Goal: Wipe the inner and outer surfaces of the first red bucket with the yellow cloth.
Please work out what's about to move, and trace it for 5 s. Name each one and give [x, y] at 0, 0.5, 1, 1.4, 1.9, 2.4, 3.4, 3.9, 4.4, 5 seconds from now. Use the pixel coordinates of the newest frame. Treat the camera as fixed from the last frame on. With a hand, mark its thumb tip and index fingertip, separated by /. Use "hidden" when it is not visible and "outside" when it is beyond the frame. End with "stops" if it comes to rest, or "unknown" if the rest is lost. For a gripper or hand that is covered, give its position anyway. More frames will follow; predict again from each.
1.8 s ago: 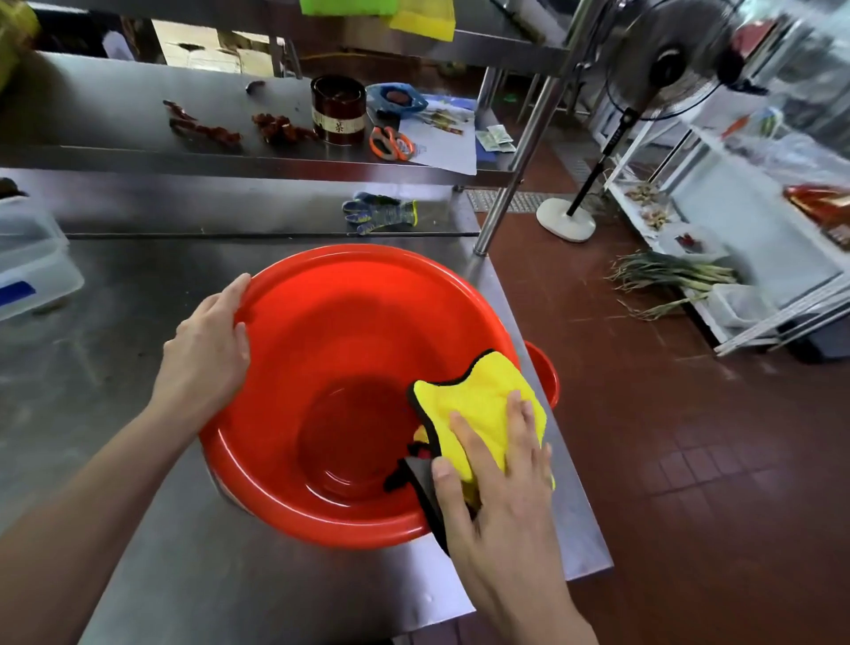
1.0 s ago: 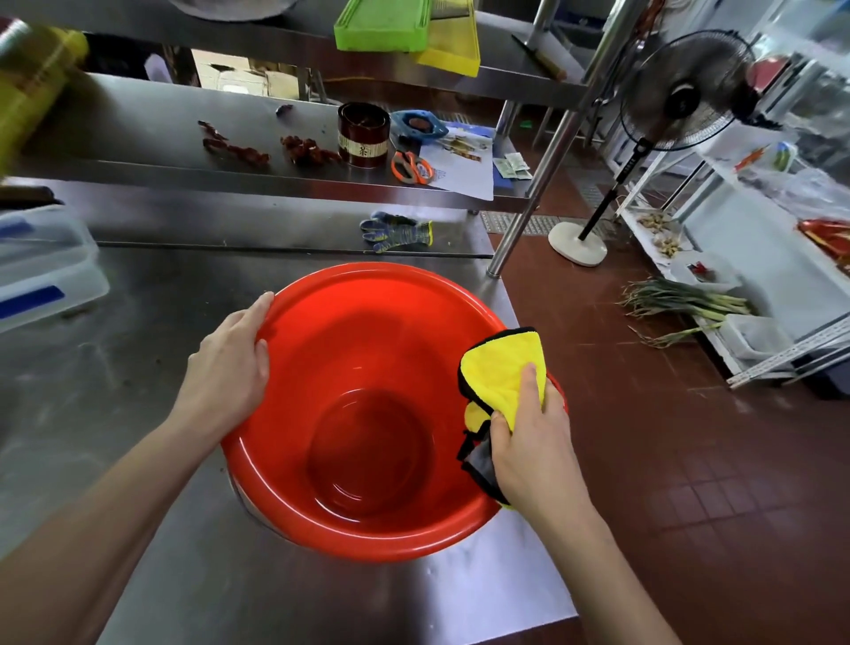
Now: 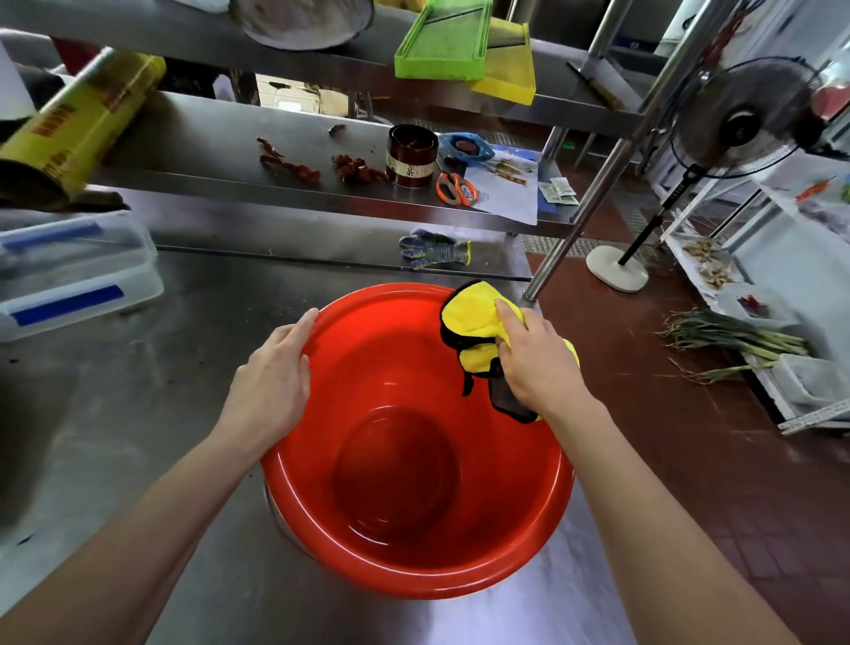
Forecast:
red plastic bucket: [417, 439] [415, 440] [412, 430] [407, 436] [413, 441] [416, 442] [421, 442] [419, 453] [428, 466] [414, 472]
yellow cloth with black trim: [491, 340] [470, 334] [499, 360] [514, 397] [518, 401] [495, 365] [433, 321] [391, 317] [472, 352] [514, 404]
left hand: [302, 352]/[311, 303] [307, 343]/[315, 295] [313, 381]/[291, 327] [315, 434]/[250, 369] [276, 438]/[255, 361] [280, 427]/[258, 357] [282, 420]/[255, 351] [269, 423]/[254, 349] [280, 416]/[274, 344] [297, 376]/[284, 318]
right hand: [500, 340]/[503, 300] [479, 329]/[481, 291] [508, 356]/[523, 321] [523, 400]/[551, 367] [534, 400]/[556, 361] [505, 362]/[518, 317] [432, 310]/[426, 274] [400, 318]/[383, 281] [485, 348]/[485, 302] [529, 404]/[552, 366]

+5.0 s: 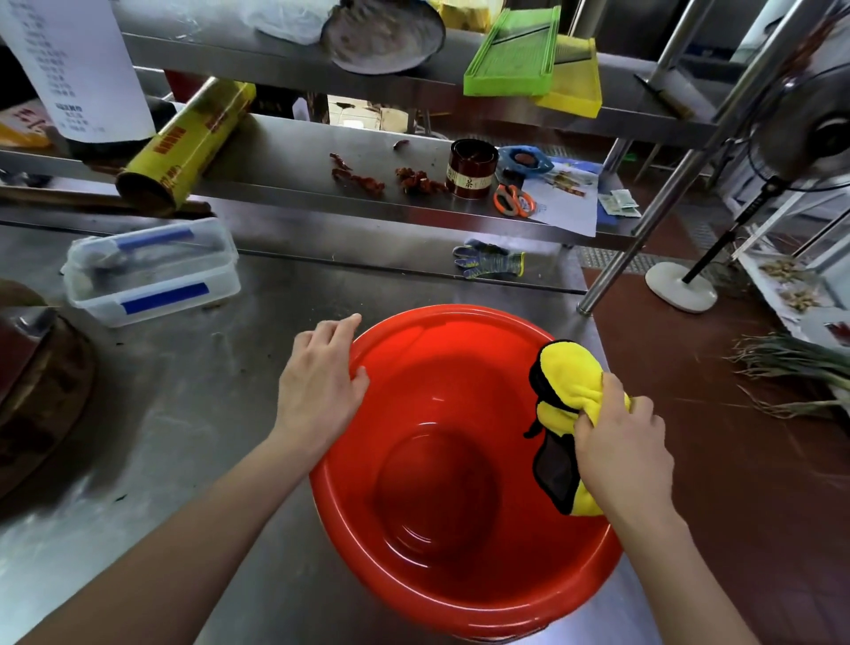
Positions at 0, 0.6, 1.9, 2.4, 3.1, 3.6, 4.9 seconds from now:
red plastic bucket: [465, 469] [468, 468] [472, 452] [471, 457] [474, 470] [459, 468] [467, 456]
yellow cloth with black trim: [568, 412] [577, 447] [497, 334] [439, 322] [518, 355] [559, 410] [510, 347]
left hand: [360, 368]/[352, 314] [382, 429]/[325, 356] [370, 431]/[340, 337] [365, 426]/[336, 334] [341, 408]/[359, 325] [369, 362]/[362, 295] [387, 430]/[376, 352]
right hand: [584, 413]/[610, 376] [595, 452]/[632, 422] [497, 325]/[497, 291] [440, 311]/[431, 283] [524, 364]/[527, 311] [574, 414]/[598, 367] [516, 339]/[523, 296]

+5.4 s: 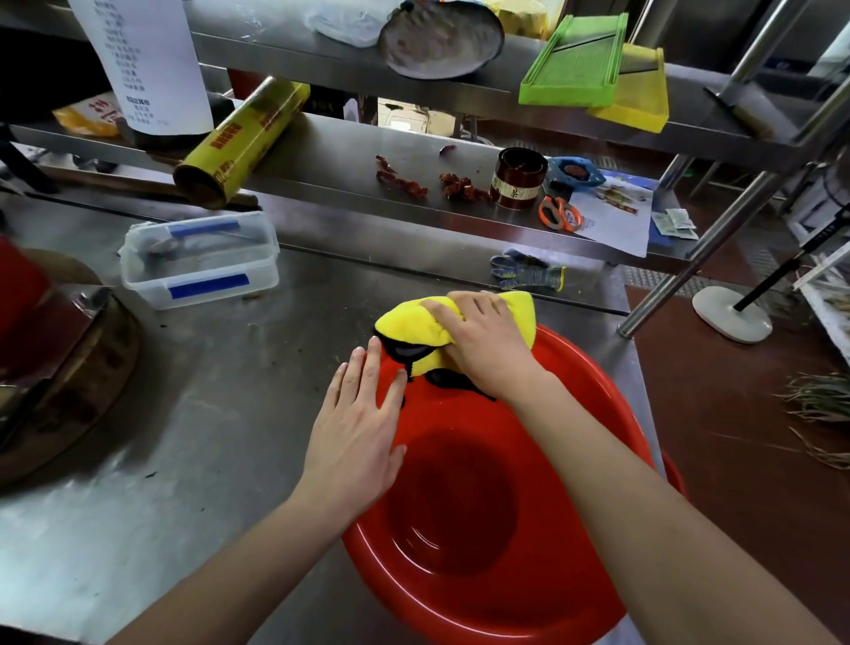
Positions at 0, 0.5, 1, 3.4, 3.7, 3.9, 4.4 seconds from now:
red plastic bucket: [494, 481] [492, 482] [497, 489] hidden [508, 514] [505, 509] [483, 486]
yellow cloth with black trim: [441, 336] [486, 337] [576, 405] hidden [401, 521] [397, 494] [397, 559]
left hand: [400, 448]/[395, 369] [385, 438]/[383, 356] [381, 432]/[393, 355] unknown
right hand: [454, 344]/[435, 304] [500, 343]/[491, 296] [598, 405]/[605, 354] unknown

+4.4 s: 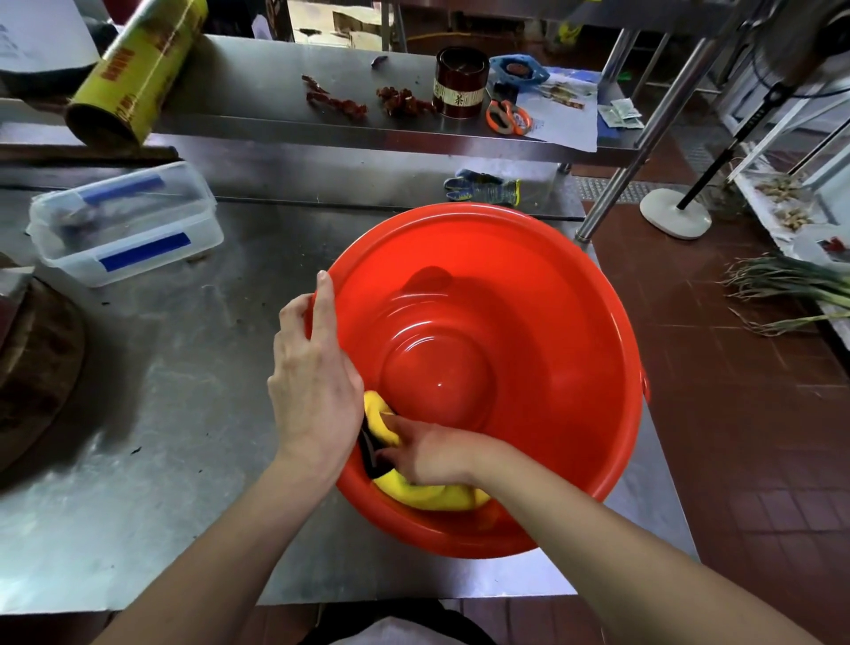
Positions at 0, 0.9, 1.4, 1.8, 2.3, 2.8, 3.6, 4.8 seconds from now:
red plastic bucket: [473, 379] [505, 398] [487, 386] [478, 383] [505, 407] [509, 411] [541, 426] [567, 441]
yellow cloth with black trim: [402, 465] [421, 316] [412, 456] [487, 482] [471, 480] [450, 455] [451, 450] [498, 463]
left hand: [330, 346]/[319, 276] [371, 350]/[362, 278] [341, 351]/[334, 277] [329, 347]/[321, 278] [360, 349]/[364, 276] [370, 349]/[385, 271] [408, 377]/[458, 281] [424, 376]/[481, 288]
right hand: [381, 445]/[386, 407] [412, 289]/[402, 298] [407, 442]/[372, 407] [501, 467]/[463, 462] [484, 501]/[441, 469] [441, 466]/[421, 424] [451, 453]/[426, 423] [497, 469]/[479, 438]

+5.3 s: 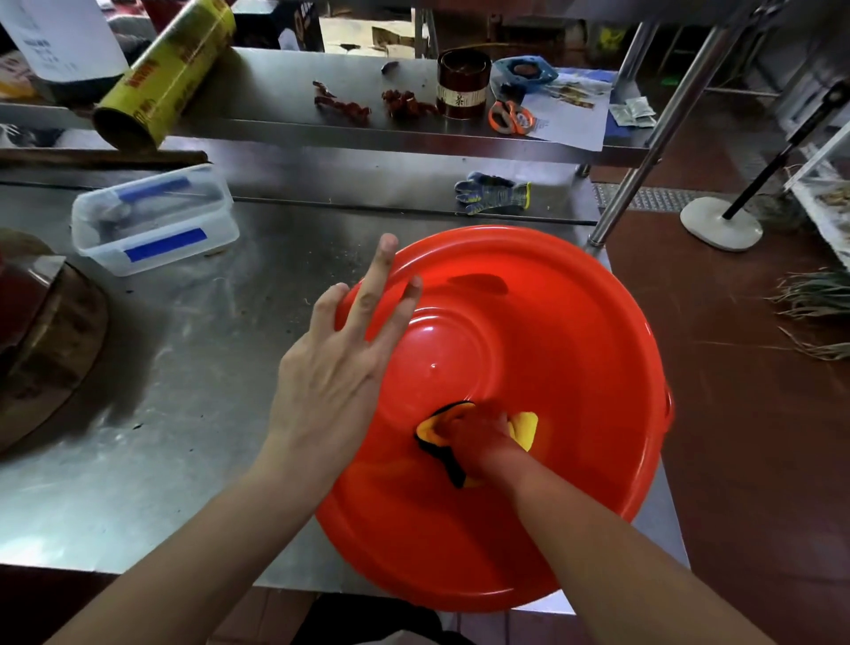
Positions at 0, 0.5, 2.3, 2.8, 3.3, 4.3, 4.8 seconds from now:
red plastic bucket: [489, 412] [490, 409] hidden hidden [471, 372] [519, 398] [528, 382]
yellow cloth with black trim: [462, 440] [486, 486] hidden hidden [481, 482] [496, 444] [474, 442]
right hand: [460, 467]/[446, 436] [498, 502]/[460, 462] unknown

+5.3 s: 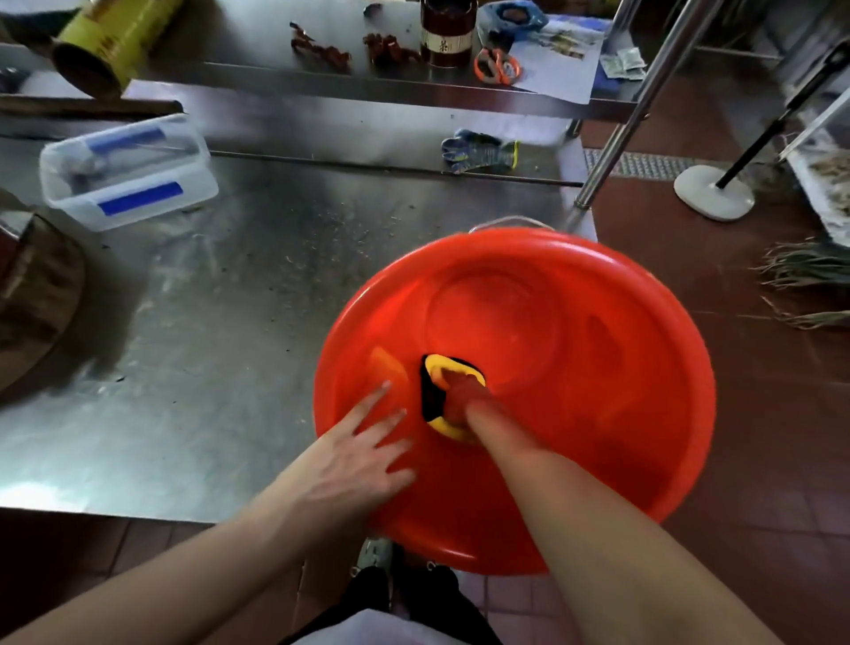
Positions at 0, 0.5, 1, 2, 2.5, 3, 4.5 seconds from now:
red plastic bucket: [514, 396] [521, 336] [524, 322] [552, 337] [545, 317] [509, 322] [542, 338]
yellow cloth with black trim: [449, 395] [459, 392] [458, 393] [505, 425] [478, 410] [454, 396] [482, 445]
left hand: [373, 492]/[379, 479] [422, 484]/[418, 442] [450, 470]/[422, 433] [465, 480]/[437, 438] [472, 459]/[436, 420] [400, 452]/[379, 404] [394, 361]/[386, 263]
right hand: [448, 412]/[439, 376] [462, 402]/[450, 372] [461, 400]/[445, 371] [508, 432]/[486, 395] unknown

